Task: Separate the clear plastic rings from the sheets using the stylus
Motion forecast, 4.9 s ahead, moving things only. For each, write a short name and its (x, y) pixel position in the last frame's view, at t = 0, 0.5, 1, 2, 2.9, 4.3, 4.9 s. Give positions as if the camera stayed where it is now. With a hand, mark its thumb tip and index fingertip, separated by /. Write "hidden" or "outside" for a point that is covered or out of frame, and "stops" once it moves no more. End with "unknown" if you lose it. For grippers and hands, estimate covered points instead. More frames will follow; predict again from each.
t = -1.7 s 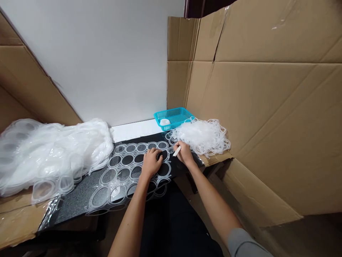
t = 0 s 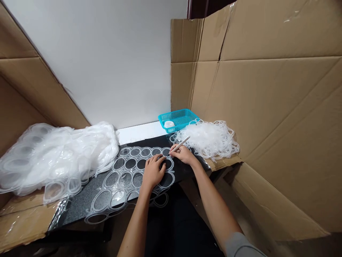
white stylus: (181, 144) (179, 145) (175, 152) (181, 134) (165, 143) (167, 144) (166, 146)
left hand: (164, 163)/(167, 158) (164, 163)/(168, 158) (164, 164)/(168, 158) (165, 165)/(168, 160) (154, 163)/(158, 160) (155, 165)/(158, 161) (156, 166)/(158, 162)
right hand: (168, 153)/(170, 152) (168, 153)/(167, 154) (167, 150)/(162, 150) (175, 131)/(172, 130) (155, 153)/(154, 155) stops

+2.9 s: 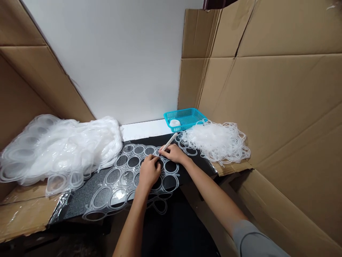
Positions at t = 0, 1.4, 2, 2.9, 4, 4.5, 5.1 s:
white stylus: (169, 142) (172, 143) (171, 145) (172, 133) (159, 145) (158, 149) (169, 142)
left hand: (157, 162)/(161, 159) (159, 164)/(162, 161) (160, 165)/(161, 161) (160, 165)/(161, 162) (149, 164)/(152, 160) (150, 163)/(152, 157) (149, 164)/(151, 162)
right hand: (159, 152)/(158, 153) (161, 148)/(159, 153) (159, 151)/(158, 155) (162, 134)/(159, 133) (149, 153)/(148, 156) (150, 154)/(146, 155) (164, 138)/(161, 140)

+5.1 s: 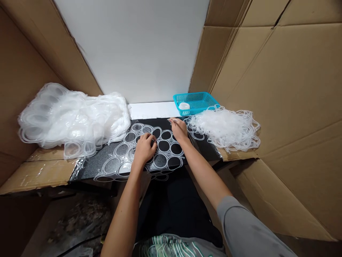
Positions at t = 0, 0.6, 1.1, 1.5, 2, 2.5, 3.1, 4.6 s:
white stylus: (176, 124) (158, 121) (160, 124) (154, 132) (160, 118) (150, 122) (150, 123) (171, 116)
clear plastic ring sheet: (143, 153) (154, 153) stops
left hand: (155, 142)/(157, 141) (154, 143)/(156, 141) (152, 145)/(154, 141) (152, 145)/(153, 139) (152, 145)/(154, 142) (141, 143)/(145, 142) (144, 144)/(147, 144) (142, 143)/(144, 145)
right hand: (171, 119)/(168, 121) (150, 132)/(150, 132) (151, 132)/(151, 134) (149, 136)/(146, 136) (159, 117)/(156, 118) (141, 131)/(141, 132) (140, 132)/(141, 133) (165, 112)/(161, 112)

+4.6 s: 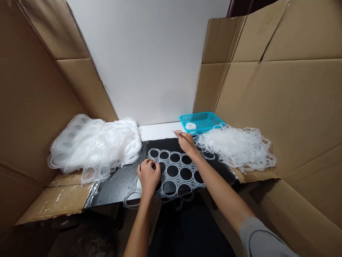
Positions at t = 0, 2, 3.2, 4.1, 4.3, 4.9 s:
white stylus: (182, 136) (215, 177) (172, 134) (177, 146) (181, 145) (188, 145)
clear plastic ring sheet: (166, 176) (168, 179) (154, 159) (154, 151) (155, 149) (159, 147)
left hand: (156, 164)/(158, 166) (163, 165)/(158, 159) (143, 135)/(139, 128) (173, 150)/(165, 143) (171, 149)/(167, 145) (184, 165)/(184, 157)
right hand: (177, 133)/(172, 133) (181, 160)/(169, 163) (171, 127)/(172, 126) (172, 143)/(170, 141) (174, 138)/(170, 137) (179, 150)/(179, 152)

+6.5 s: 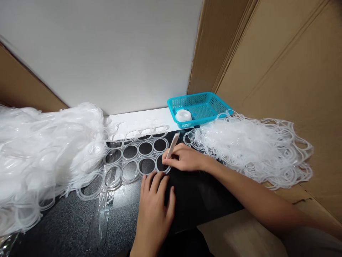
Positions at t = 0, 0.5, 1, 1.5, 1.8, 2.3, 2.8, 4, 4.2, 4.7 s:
white stylus: (172, 147) (183, 148) (168, 146) (176, 153) (184, 166) (181, 144) (181, 148) (180, 147) (193, 137) (179, 169)
left hand: (170, 189)/(172, 177) (168, 188)/(172, 180) (168, 189)/(171, 180) (171, 190)/(172, 177) (170, 189)/(172, 179) (171, 193)/(175, 185) (165, 164)/(164, 159) (162, 159)/(162, 157) (168, 159)/(168, 162) (164, 160)/(165, 164)
right hand: (163, 164)/(164, 168) (165, 162)/(165, 163) (164, 166)/(163, 164) (165, 168)/(164, 171) (164, 162)/(157, 164) (166, 152)/(162, 155) (165, 159)/(161, 162) (168, 163)/(171, 168) (169, 147)/(173, 156) (170, 156)/(166, 158)

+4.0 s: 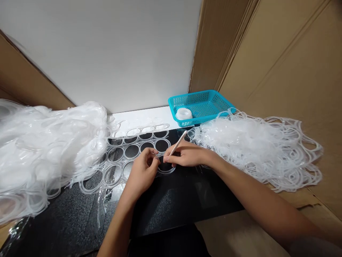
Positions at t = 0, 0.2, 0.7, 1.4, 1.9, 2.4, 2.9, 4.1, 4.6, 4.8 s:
white stylus: (177, 145) (190, 135) (177, 167) (177, 165) (178, 165) (178, 165) (177, 167) (174, 172) stops
left hand: (158, 157)/(159, 154) (165, 156)/(165, 159) (161, 157)/(163, 161) (145, 168)/(146, 174) (141, 185)/(140, 193) (152, 167)/(148, 165) (157, 163)/(158, 165) (156, 166)/(157, 170) (157, 175)/(156, 181) (158, 182)/(157, 188)
right hand: (164, 160)/(167, 165) (165, 145)/(170, 153) (168, 154)/(164, 155) (169, 153)/(165, 155) (170, 153)/(166, 156) (169, 153)/(166, 155) (170, 154)/(166, 156) (161, 161)/(158, 161) stops

